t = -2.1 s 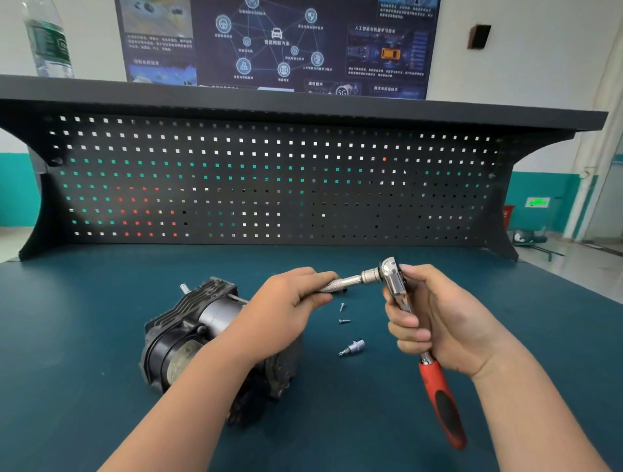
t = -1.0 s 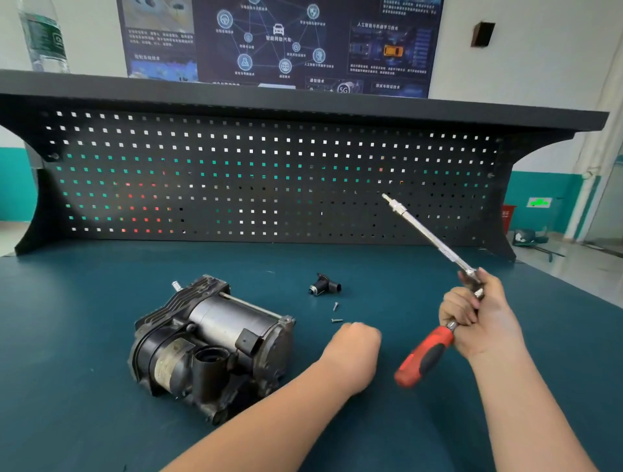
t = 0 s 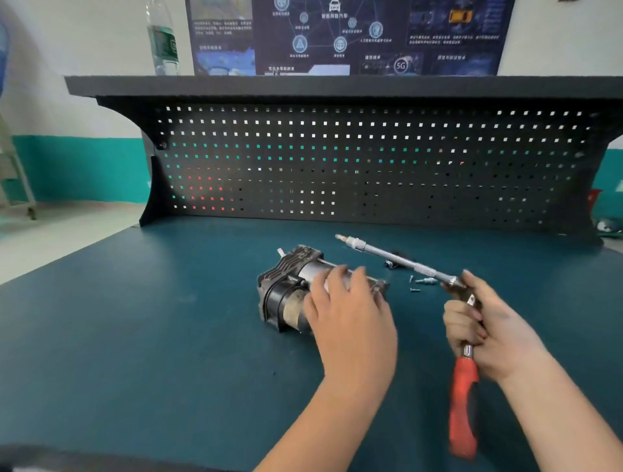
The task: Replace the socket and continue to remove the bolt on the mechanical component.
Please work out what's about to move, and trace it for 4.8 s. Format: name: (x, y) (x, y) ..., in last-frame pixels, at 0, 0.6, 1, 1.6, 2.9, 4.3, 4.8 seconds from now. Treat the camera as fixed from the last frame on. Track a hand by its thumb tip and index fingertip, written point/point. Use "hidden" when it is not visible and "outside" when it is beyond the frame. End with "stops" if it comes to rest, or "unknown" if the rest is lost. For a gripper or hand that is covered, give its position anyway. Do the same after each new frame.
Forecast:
red-handled ratchet wrench with extension bar: (469, 316) (415, 362) (402, 375) (404, 369) (486, 294) (440, 306) (449, 298)
left hand: (382, 291)/(364, 269) (288, 290)/(288, 292) (278, 303)/(287, 302) (309, 304)/(310, 296) (431, 283)/(411, 283) (346, 319)/(340, 304) (348, 320)/(339, 307)
right hand: (460, 271)/(456, 291) (408, 307)/(413, 331) (407, 315)/(401, 341) (409, 313)/(397, 342) (454, 307)/(467, 266) (419, 304)/(439, 263) (427, 298)/(450, 252)

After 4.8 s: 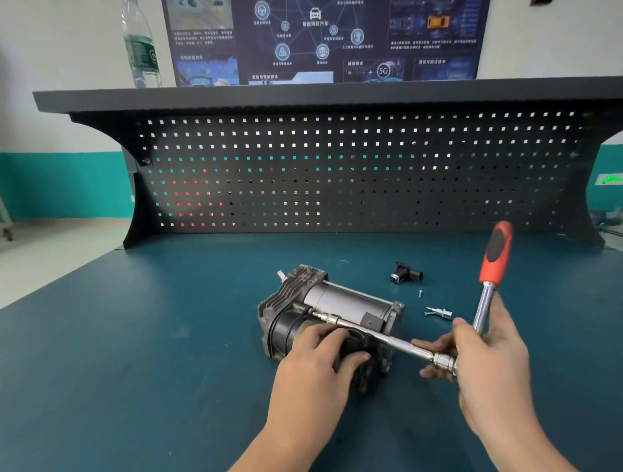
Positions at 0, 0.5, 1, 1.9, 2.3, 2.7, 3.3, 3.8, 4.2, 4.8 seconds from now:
red-handled ratchet wrench with extension bar: (478, 326) (479, 329) (480, 330) (478, 325) (467, 321) (435, 322) (515, 317) (519, 318) (518, 316) (487, 310)
black and silver air compressor unit: (331, 324) (331, 324) (332, 324) (333, 325) (333, 325) (331, 325) (340, 327) (340, 325) (347, 334) (339, 336)
left hand: (367, 358)/(355, 342) (367, 356)/(354, 340) (370, 354)/(358, 339) (368, 353)/(356, 339) (370, 355)/(357, 340) (375, 356)/(362, 342) (353, 313)/(339, 313) (379, 347)/(366, 341) (303, 283)/(302, 292) (334, 319)/(337, 318)
right hand: (452, 326)/(474, 274) (449, 329)/(471, 276) (453, 331)/(478, 281) (458, 322)/(486, 275) (448, 318)/(441, 292) (418, 315)/(418, 303) (497, 307)/(498, 285) (493, 314)/(491, 288) (490, 315)/(493, 282) (465, 307)/(465, 278)

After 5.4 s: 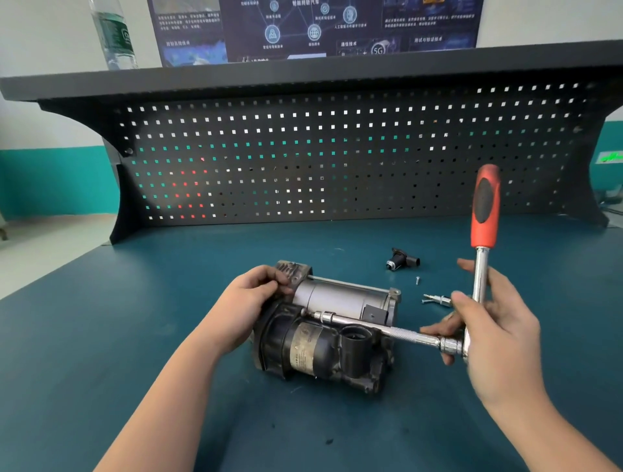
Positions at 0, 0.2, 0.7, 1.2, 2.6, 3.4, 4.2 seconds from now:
red-handled ratchet wrench with extension bar: (478, 297) (480, 296) (484, 295) (486, 308) (473, 294) (476, 303) (472, 303)
black and silver air compressor unit: (326, 329) (326, 328) (326, 327) (326, 328) (312, 320) stops
left hand: (275, 283)/(288, 284) (293, 293)/(311, 295) (288, 304)/(316, 314) (287, 300)/(314, 310) (433, 331)/(437, 328) (430, 336)/(430, 333) (437, 337)/(429, 334)
right hand: (457, 295)/(454, 269) (454, 299)/(450, 269) (462, 296)/(458, 264) (463, 300)/(463, 269) (447, 271)/(458, 282) (453, 270)/(449, 261) (456, 265)/(448, 249)

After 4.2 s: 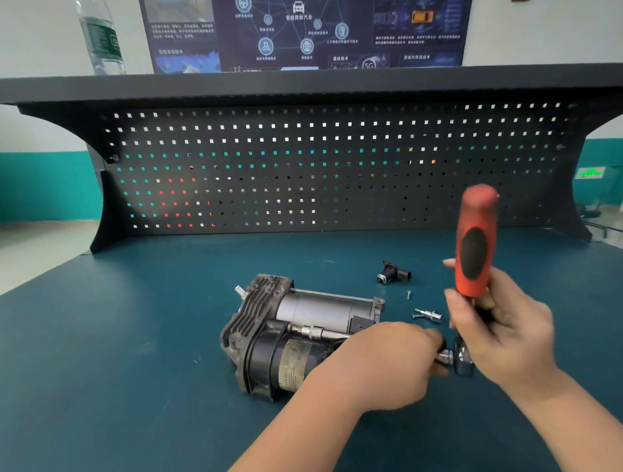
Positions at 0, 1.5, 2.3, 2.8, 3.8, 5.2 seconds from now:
red-handled ratchet wrench with extension bar: (467, 323) (466, 322) (465, 323) (460, 319) (465, 322) (456, 329)
left hand: (431, 358)/(422, 354) (426, 353)/(426, 352) (443, 363)/(435, 357) (442, 362)/(439, 358) (434, 359)/(423, 359) (441, 350)/(425, 357)
right hand: (451, 284)/(443, 268) (455, 295)/(455, 304) (454, 302)/(454, 308) (451, 273)/(442, 291) (459, 289)/(451, 295) (435, 291)/(430, 308)

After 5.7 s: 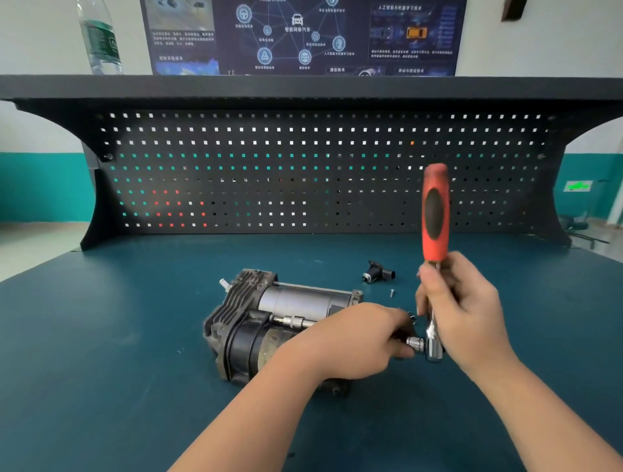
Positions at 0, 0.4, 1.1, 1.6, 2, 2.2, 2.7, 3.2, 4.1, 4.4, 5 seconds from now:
red-handled ratchet wrench with extension bar: (434, 304) (434, 307) (436, 307) (431, 321) (433, 309) (429, 321) (436, 309) (439, 317) (435, 307) (432, 319) (429, 327)
left hand: (408, 347)/(405, 336) (415, 345)/(411, 351) (414, 349)/(410, 352) (413, 344)/(412, 341) (414, 347)/(411, 355) (415, 344)/(418, 341) (411, 349)/(409, 356) (412, 345)/(412, 355) (412, 351)/(407, 353) (418, 348)/(416, 341) (413, 350)/(414, 346)
right hand: (424, 263)/(426, 282) (430, 261)/(422, 280) (429, 260)/(423, 280) (414, 286)/(411, 302) (417, 263)/(421, 283) (415, 282)/(409, 299) (427, 262)/(422, 285) (434, 273)/(424, 290) (426, 258)/(421, 282) (424, 277)/(414, 296) (416, 289)/(409, 308)

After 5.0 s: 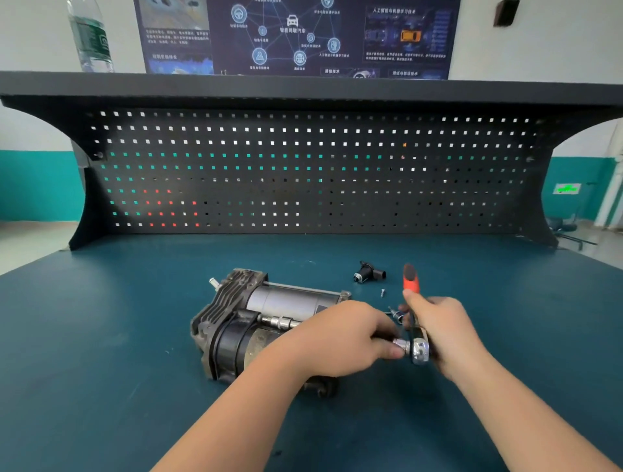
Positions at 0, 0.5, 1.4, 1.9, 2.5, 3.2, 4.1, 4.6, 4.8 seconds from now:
red-handled ratchet wrench with extension bar: (417, 326) (420, 309) (416, 332) (422, 309) (422, 316) (423, 311) (417, 328) (421, 310) (417, 331)
left hand: (400, 348)/(402, 344) (400, 346)/(393, 360) (404, 343)/(398, 349) (403, 348)/(390, 362) (403, 348)/(395, 360) (402, 347)/(391, 361) (401, 338)/(393, 356) (399, 343)/(392, 358) (400, 345)/(397, 353)
right hand: (405, 288)/(397, 307) (412, 259)/(406, 279) (400, 301)/(396, 313) (415, 258)/(408, 280) (416, 270)/(410, 287) (419, 263)/(413, 284) (401, 293)/(396, 310) (413, 260)/(404, 282) (403, 293)/(397, 310)

